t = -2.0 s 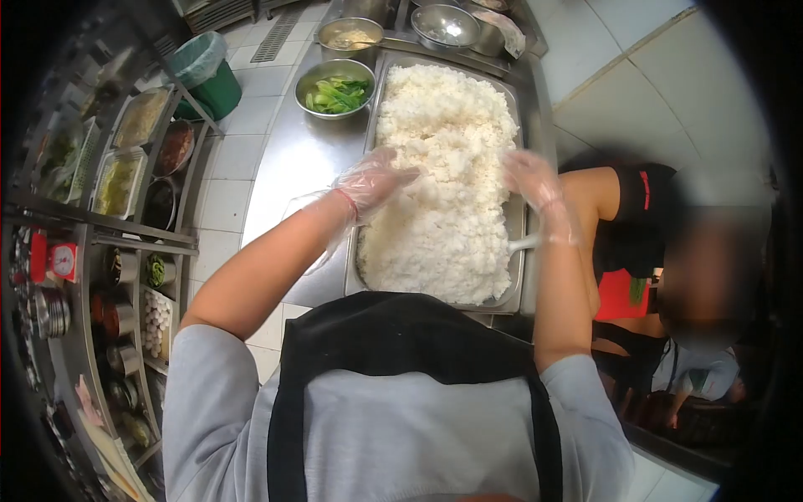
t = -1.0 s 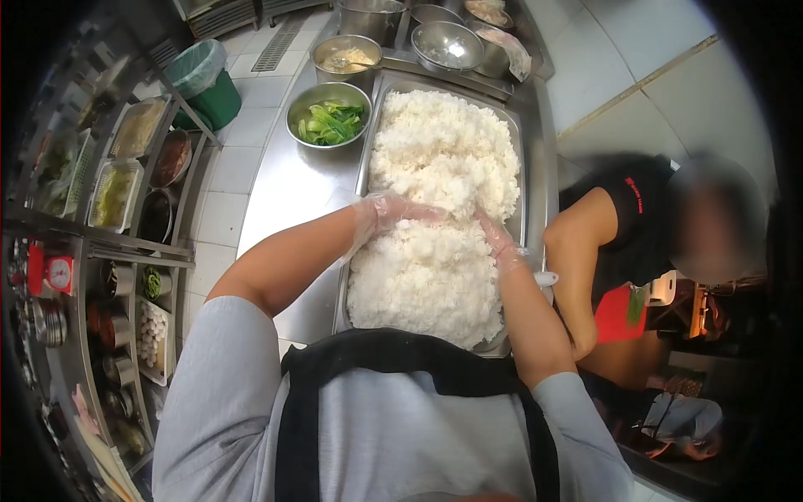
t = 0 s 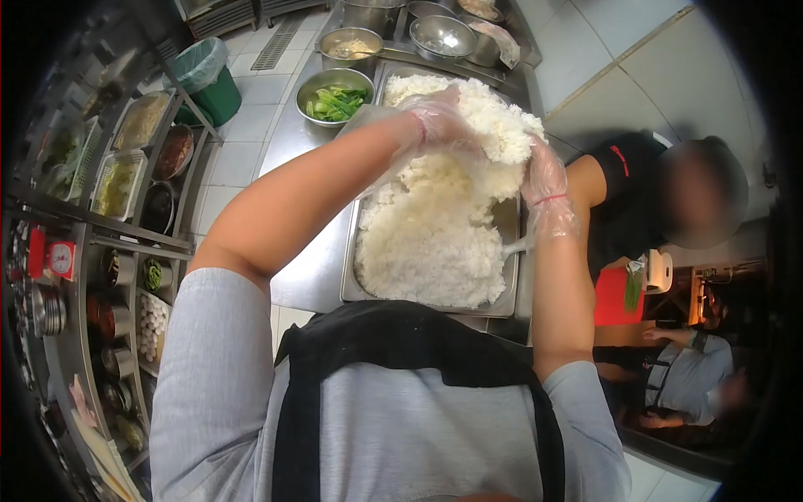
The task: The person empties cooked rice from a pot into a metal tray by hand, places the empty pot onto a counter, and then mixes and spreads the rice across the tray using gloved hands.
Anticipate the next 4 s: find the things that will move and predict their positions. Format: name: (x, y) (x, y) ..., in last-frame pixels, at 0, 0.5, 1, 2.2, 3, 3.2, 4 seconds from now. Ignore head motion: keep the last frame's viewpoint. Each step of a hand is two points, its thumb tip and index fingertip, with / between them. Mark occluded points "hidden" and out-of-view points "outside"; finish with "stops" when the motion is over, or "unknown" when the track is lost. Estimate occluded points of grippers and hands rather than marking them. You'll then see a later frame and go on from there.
left hand: (483, 163)/(451, 96) (466, 161)/(460, 101) (431, 202)/(444, 168) (462, 174)/(462, 136) (429, 192)/(433, 175) (417, 218)/(429, 207) (439, 179)/(443, 169)
right hand: (524, 133)/(512, 124) (491, 166)/(499, 142) (469, 144)/(471, 129) (485, 149)/(496, 138) (453, 184)/(453, 163) (461, 160)/(454, 142) (478, 203)/(473, 194)

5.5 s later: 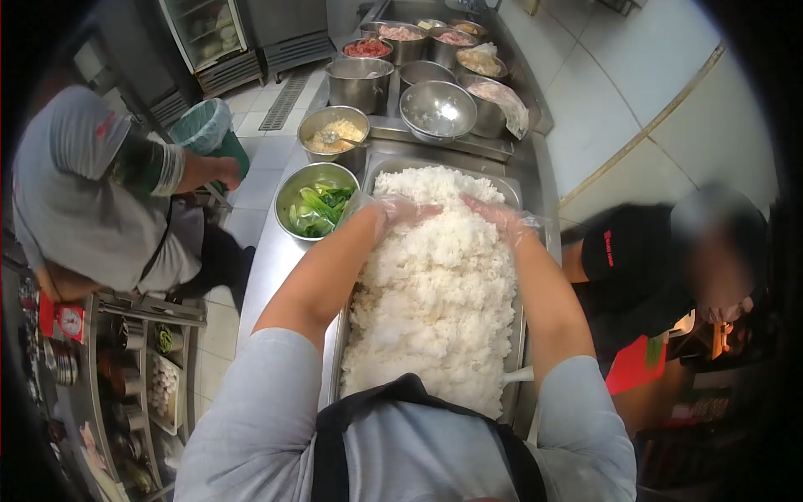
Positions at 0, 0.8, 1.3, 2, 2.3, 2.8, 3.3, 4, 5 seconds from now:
cooked white rice: (434, 282) (429, 335) (420, 357) (427, 331) (434, 314) (442, 305) (436, 314) (428, 324) (434, 315)
left hand: (419, 217)/(417, 212) (444, 309)/(447, 264) (427, 366)/(437, 332) (420, 371)/(437, 338) (429, 352)/(451, 319) (457, 267)/(461, 239) (428, 232)/(437, 213) (412, 349)/(417, 300) (444, 265)/(457, 230)
right hand: (461, 198)/(467, 201) (451, 322)/(467, 281) (450, 403)/(443, 381) (450, 268)/(470, 245) (471, 240)/(455, 209) (476, 220)/(484, 195) (478, 256)/(470, 241) (491, 351)/(493, 322) (456, 286)/(454, 252)

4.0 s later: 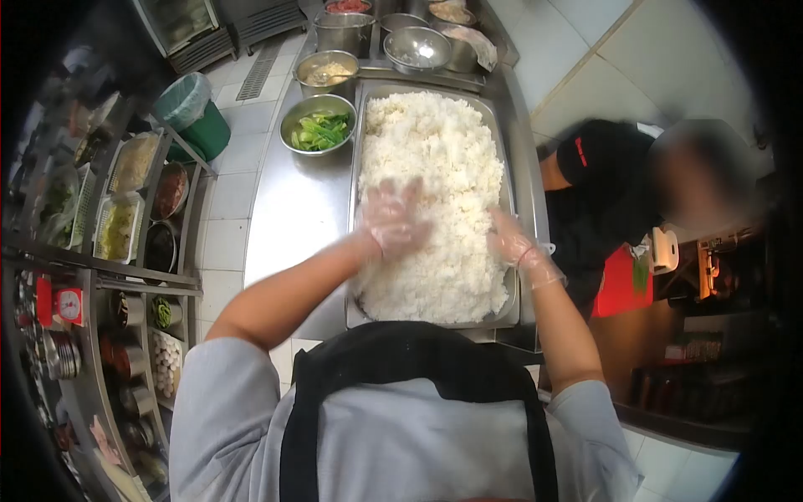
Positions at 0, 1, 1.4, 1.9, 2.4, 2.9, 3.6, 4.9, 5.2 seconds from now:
left hand: (419, 223)/(418, 179) (437, 155)/(445, 127) (405, 146)/(421, 122) (391, 150)/(386, 150) (398, 181)/(385, 192) (404, 167)/(395, 175) (423, 148)/(427, 162) (443, 139)/(440, 116) (429, 138)/(430, 130)
right hand: (487, 232)/(485, 208) (449, 173)/(444, 146) (466, 205)/(462, 188) (485, 146)/(482, 140) (483, 196)/(485, 207) (474, 177)/(460, 190) (462, 167)/(449, 167) (446, 158)/(463, 153) (435, 185)/(456, 177)

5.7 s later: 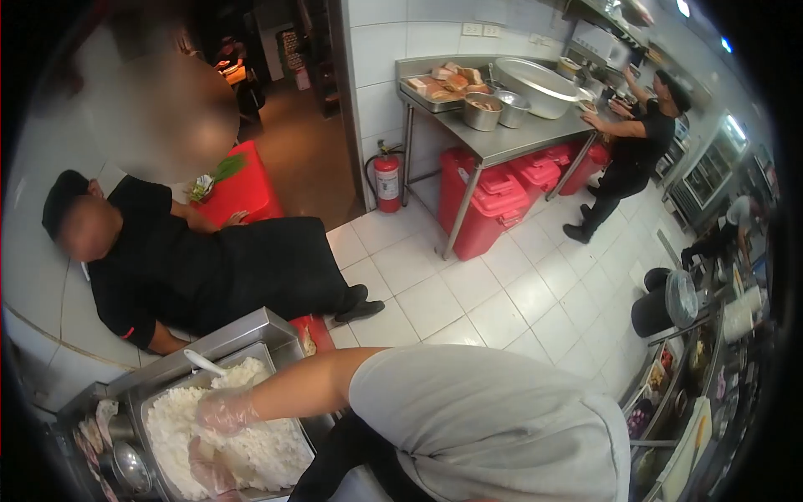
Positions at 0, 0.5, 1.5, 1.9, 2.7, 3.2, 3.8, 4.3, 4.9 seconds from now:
cooked white rice: (228, 433) (232, 433) (234, 431) (235, 428) (228, 417) (223, 412) hidden hidden hidden
left hand: (210, 449)/(193, 436) (175, 432)/(164, 416) (210, 459)/(198, 454) (226, 441)/(216, 428) (194, 403)/(186, 387) (188, 409)/(185, 402) (337, 268)/(324, 257) (507, 138)/(494, 136) (505, 127)/(503, 108)
right hand: (221, 425)/(215, 425) (228, 424)/(218, 429) (238, 419)/(237, 414) (249, 418)/(241, 415) (500, 354)/(506, 349) (514, 329)/(515, 323) (572, 300)/(573, 302) (604, 327)/(601, 338) (602, 287)/(597, 296)

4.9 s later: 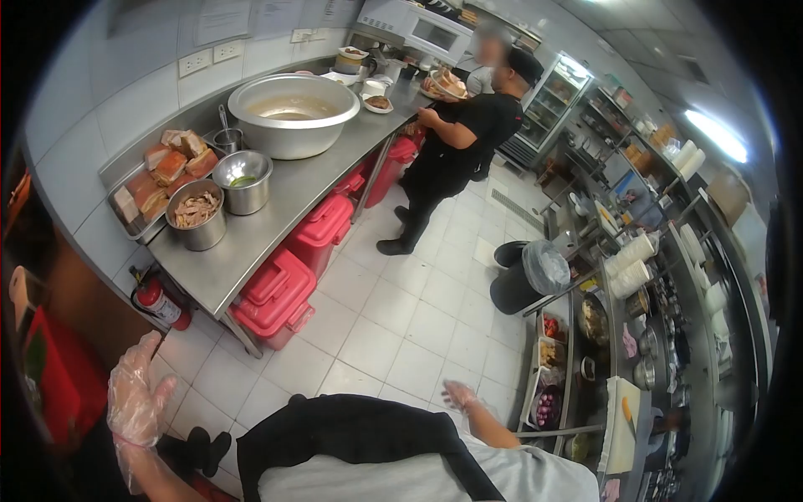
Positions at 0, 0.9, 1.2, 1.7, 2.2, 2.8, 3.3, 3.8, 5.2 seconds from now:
left hand: (172, 386)/(153, 340) (341, 230)/(334, 190) (459, 194)/(460, 185) (345, 257)/(344, 249) (400, 235)/(398, 236) (447, 237)/(444, 237) (461, 226)/(450, 229) (490, 191)/(484, 198) (491, 217)/(484, 220)
right hand: (445, 384)/(444, 387) (471, 385)/(469, 391) (495, 382)/(496, 385) (488, 365)/(489, 363) (492, 343)/(493, 339) (529, 329)/(529, 329) (535, 273)/(534, 275) (539, 262)/(539, 268) (531, 220)/(529, 223)

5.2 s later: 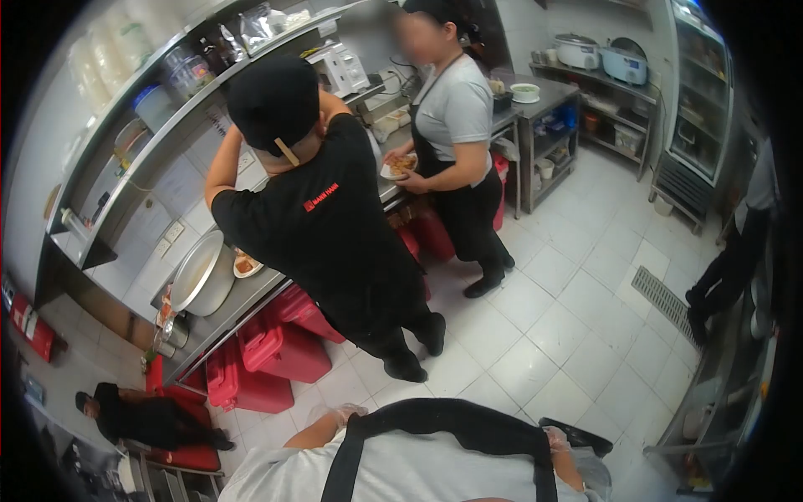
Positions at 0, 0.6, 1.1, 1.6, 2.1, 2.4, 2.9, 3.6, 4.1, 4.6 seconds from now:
left hand: (368, 419)/(366, 416) (314, 484)/(316, 475) outside outside outside outside outside outside (116, 486)/(122, 488) (131, 485)/(137, 487)
right hand: (539, 431)/(541, 430) (463, 427)/(471, 426) (335, 454)/(343, 453) (247, 461)/(251, 458) (203, 464)/(209, 461) (192, 459)/(197, 457) (121, 448)/(123, 448) (117, 456)/(117, 455) (124, 463)/(125, 462) (119, 466)/(127, 466)

